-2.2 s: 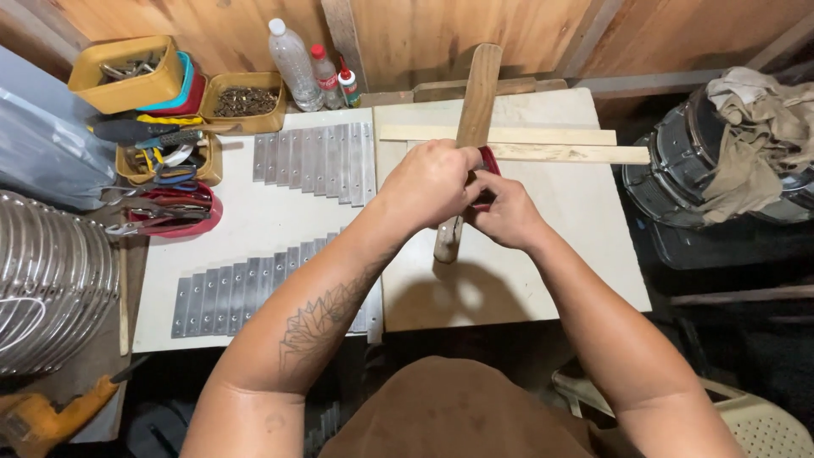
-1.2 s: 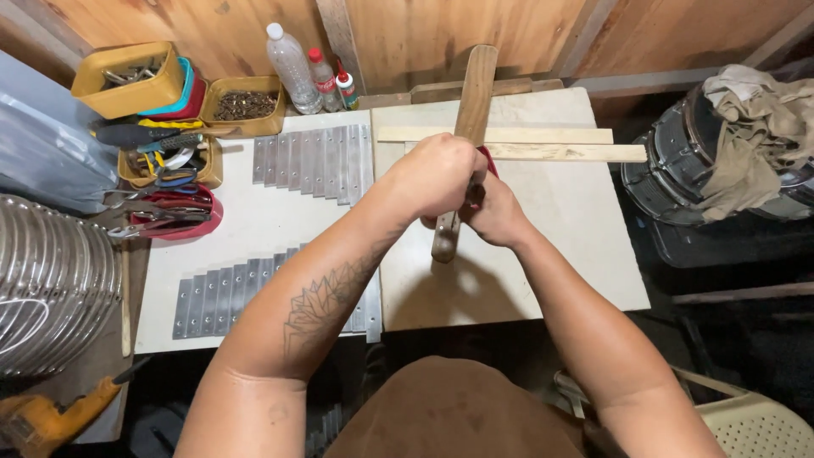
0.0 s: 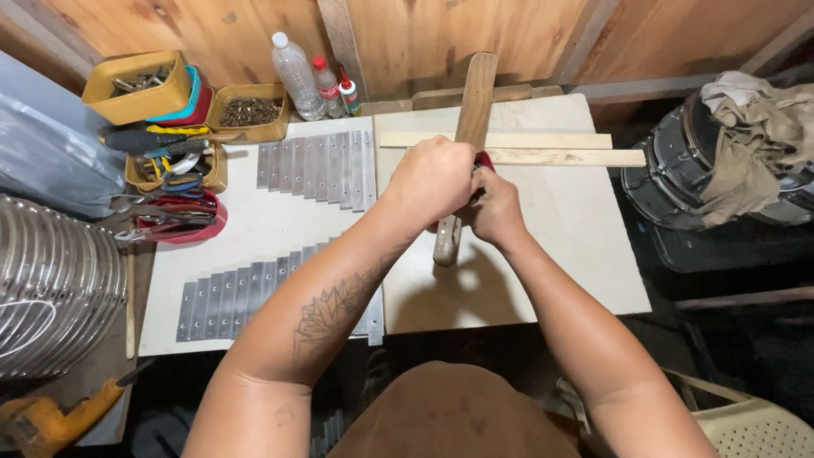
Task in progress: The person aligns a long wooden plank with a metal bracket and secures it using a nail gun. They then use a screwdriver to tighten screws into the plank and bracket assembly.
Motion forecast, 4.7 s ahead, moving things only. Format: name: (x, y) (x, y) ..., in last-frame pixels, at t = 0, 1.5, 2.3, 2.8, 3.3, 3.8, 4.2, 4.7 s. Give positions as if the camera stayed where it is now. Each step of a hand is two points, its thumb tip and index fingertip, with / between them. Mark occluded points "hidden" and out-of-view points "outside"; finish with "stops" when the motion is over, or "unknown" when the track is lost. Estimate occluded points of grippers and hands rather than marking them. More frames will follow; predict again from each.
long wooden plank assembly with bracket: (468, 146) (471, 149) (484, 147) (487, 146) (496, 145) (491, 149) (480, 149) (482, 151)
left hand: (468, 171)/(458, 177) (478, 172)/(451, 176) (484, 167)/(450, 169) (470, 189)/(477, 180) (472, 180)/(461, 180) (476, 161)/(451, 166) (466, 199)/(475, 195) (456, 183)/(455, 184)
right hand: (458, 205)/(468, 195) (460, 204)/(463, 200) (444, 210)/(452, 199) (458, 207)/(453, 197) (469, 210)/(452, 184) (462, 194)/(460, 187) (457, 211)/(453, 206) (456, 211)/(457, 197)

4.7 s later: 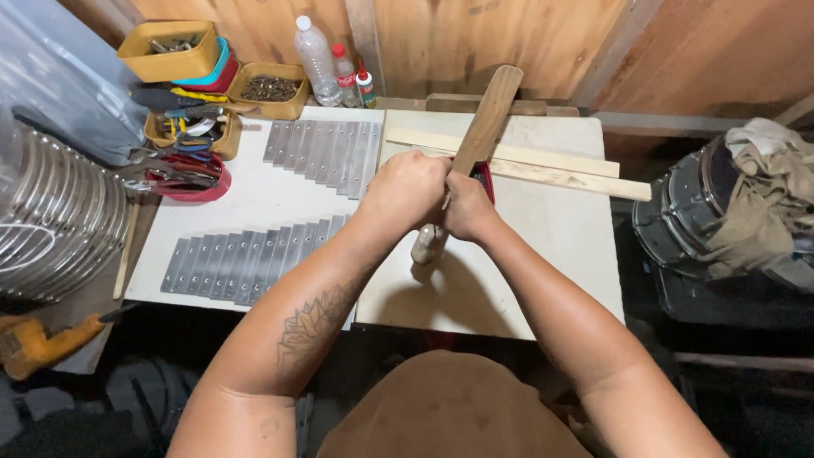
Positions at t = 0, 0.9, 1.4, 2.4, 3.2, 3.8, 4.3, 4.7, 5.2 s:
long wooden plank assembly with bracket: (471, 155) (480, 156) (481, 156) (489, 153) (481, 148) (468, 152) stops
left hand: (435, 181)/(435, 183) (444, 181)/(422, 180) (440, 194)/(450, 185) (462, 177)/(438, 172) (450, 199)/(440, 178) (459, 186)/(433, 194) (452, 196)/(449, 193) (457, 186)/(448, 189) (455, 205)/(456, 197)
right hand: (436, 211)/(439, 197) (430, 202)/(443, 196) (435, 219)/(435, 216) (460, 230)/(464, 212) (435, 224)/(437, 229) (440, 233)/(442, 231) (452, 232)/(438, 218) (440, 253)/(444, 246) (432, 250)/(433, 244)

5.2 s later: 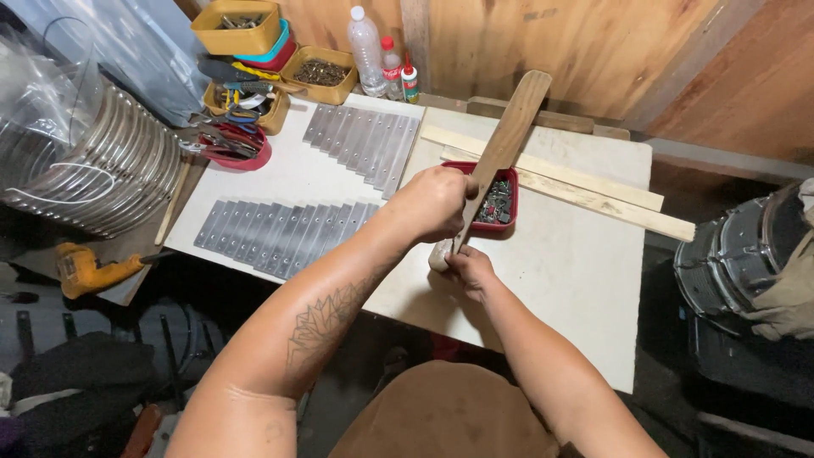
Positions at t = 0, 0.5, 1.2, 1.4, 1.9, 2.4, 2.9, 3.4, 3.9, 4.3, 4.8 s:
left hand: (462, 213)/(465, 205) (463, 198)/(472, 193) (458, 203)/(474, 178) (464, 216)/(481, 214) (456, 201)/(468, 175) (463, 184)/(446, 180) (471, 201)/(462, 187) (460, 200)/(477, 175) (455, 188)/(448, 188) (452, 199)/(473, 180) (456, 194)/(447, 192)

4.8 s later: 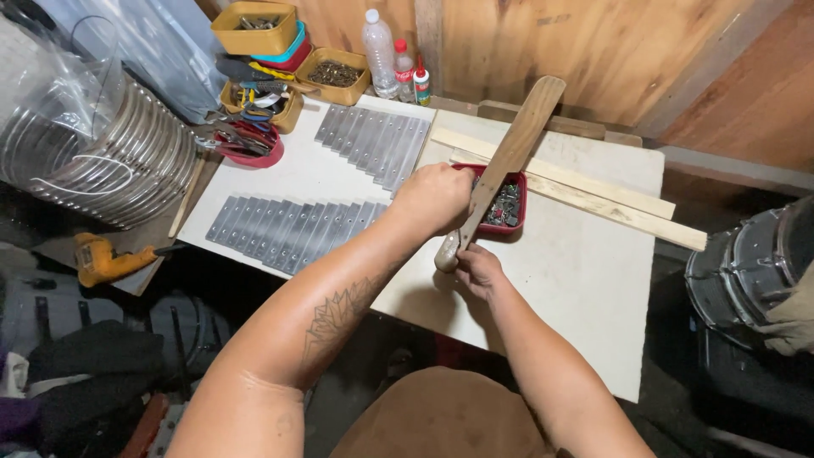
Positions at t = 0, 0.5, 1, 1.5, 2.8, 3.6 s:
left hand: (464, 193)/(456, 191) (481, 188)/(453, 188) (489, 207)/(471, 190) (469, 206)/(467, 204) (469, 195)/(453, 194) (456, 191)/(458, 182)

